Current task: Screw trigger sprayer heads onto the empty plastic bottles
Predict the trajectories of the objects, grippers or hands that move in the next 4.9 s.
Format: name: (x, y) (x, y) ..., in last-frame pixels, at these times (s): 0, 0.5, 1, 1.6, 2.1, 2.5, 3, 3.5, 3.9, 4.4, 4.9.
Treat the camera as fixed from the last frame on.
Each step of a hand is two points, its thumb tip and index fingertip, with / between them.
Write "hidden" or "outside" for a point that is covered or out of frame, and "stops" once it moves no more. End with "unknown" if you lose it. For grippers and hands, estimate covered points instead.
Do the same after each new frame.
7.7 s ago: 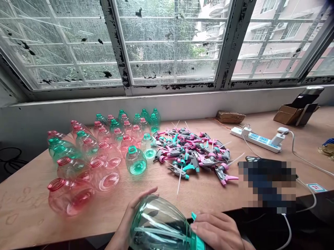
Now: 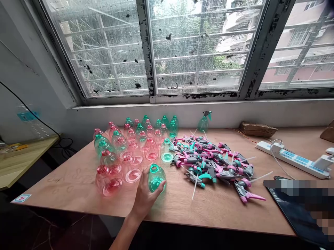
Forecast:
green plastic bottle: (156, 179) (156, 178) (158, 178) (160, 177) (162, 178) (172, 195) (180, 190) (182, 190) (182, 194) stops
teal and grey sprayer head: (210, 172) (210, 172) (210, 172) (210, 169) (225, 173) (211, 192) (217, 201) (220, 196) (221, 194) (221, 197) (221, 197)
left hand: (162, 180)/(154, 165) (163, 180)/(149, 162) (166, 184)/(154, 167) (166, 186)/(156, 166) (166, 186)/(158, 165) (177, 218)/(160, 174) (182, 206)/(166, 170) (177, 201)/(166, 172) (179, 206)/(168, 171) (179, 208)/(168, 172) (178, 211)/(169, 173)

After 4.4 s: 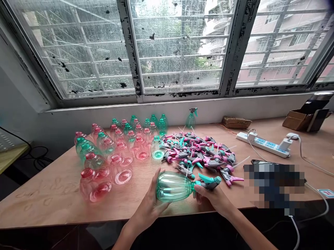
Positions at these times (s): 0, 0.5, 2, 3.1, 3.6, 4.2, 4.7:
right hand: (194, 186)/(196, 196) (195, 185)/(197, 195) (196, 184)/(194, 187) (194, 185)/(195, 190) (194, 185)/(196, 195) stops

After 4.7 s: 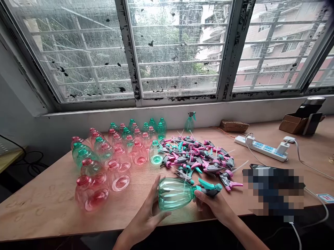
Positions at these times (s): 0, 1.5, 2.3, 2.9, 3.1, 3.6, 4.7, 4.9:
right hand: (195, 191)/(197, 202) (195, 191)/(193, 192) (195, 192)/(196, 200) (195, 193)/(194, 196) (196, 191)/(193, 191) (196, 191)/(193, 191) (195, 192)/(195, 197) (195, 192)/(197, 200)

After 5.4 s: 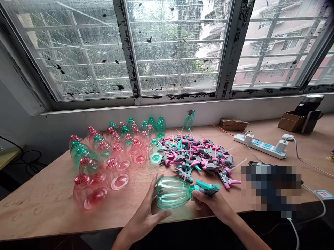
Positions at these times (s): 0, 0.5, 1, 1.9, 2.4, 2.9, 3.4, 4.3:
green plastic bottle: (173, 192) (173, 192) (174, 192) (173, 193) (174, 195) (175, 201) (173, 206) (176, 197)
teal and grey sprayer head: (207, 189) (206, 189) (207, 189) (208, 189) (209, 189) (215, 195) (225, 229) (224, 206)
left hand: (168, 209)/(157, 174) (169, 209)/(158, 173) (168, 209)/(158, 173) (165, 208)/(157, 175) (166, 210)/(159, 176) (168, 225)/(155, 178) (169, 234)/(156, 181) (159, 223)/(157, 192)
right hand: (193, 191)/(196, 199) (193, 191)/(194, 199) (193, 191)/(194, 198) (194, 190)/(199, 204) (195, 190)/(199, 205) (198, 198)/(198, 206) (197, 222)/(199, 206) (201, 208)/(200, 210)

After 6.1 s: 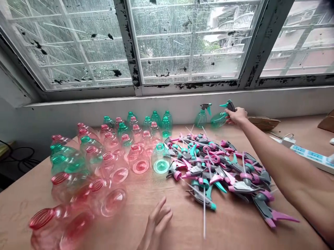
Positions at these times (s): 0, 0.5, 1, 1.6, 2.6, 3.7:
green plastic bottle: (219, 120) (211, 118) (215, 119) stops
teal and grey sprayer head: (229, 106) (216, 105) stops
pink plastic bottle: (138, 160) (138, 160) (138, 160) (140, 164) (173, 221) (172, 215)
right hand: (224, 112)/(226, 112) (214, 111)/(217, 111) (218, 119)/(225, 110) (235, 181)/(222, 171) unknown

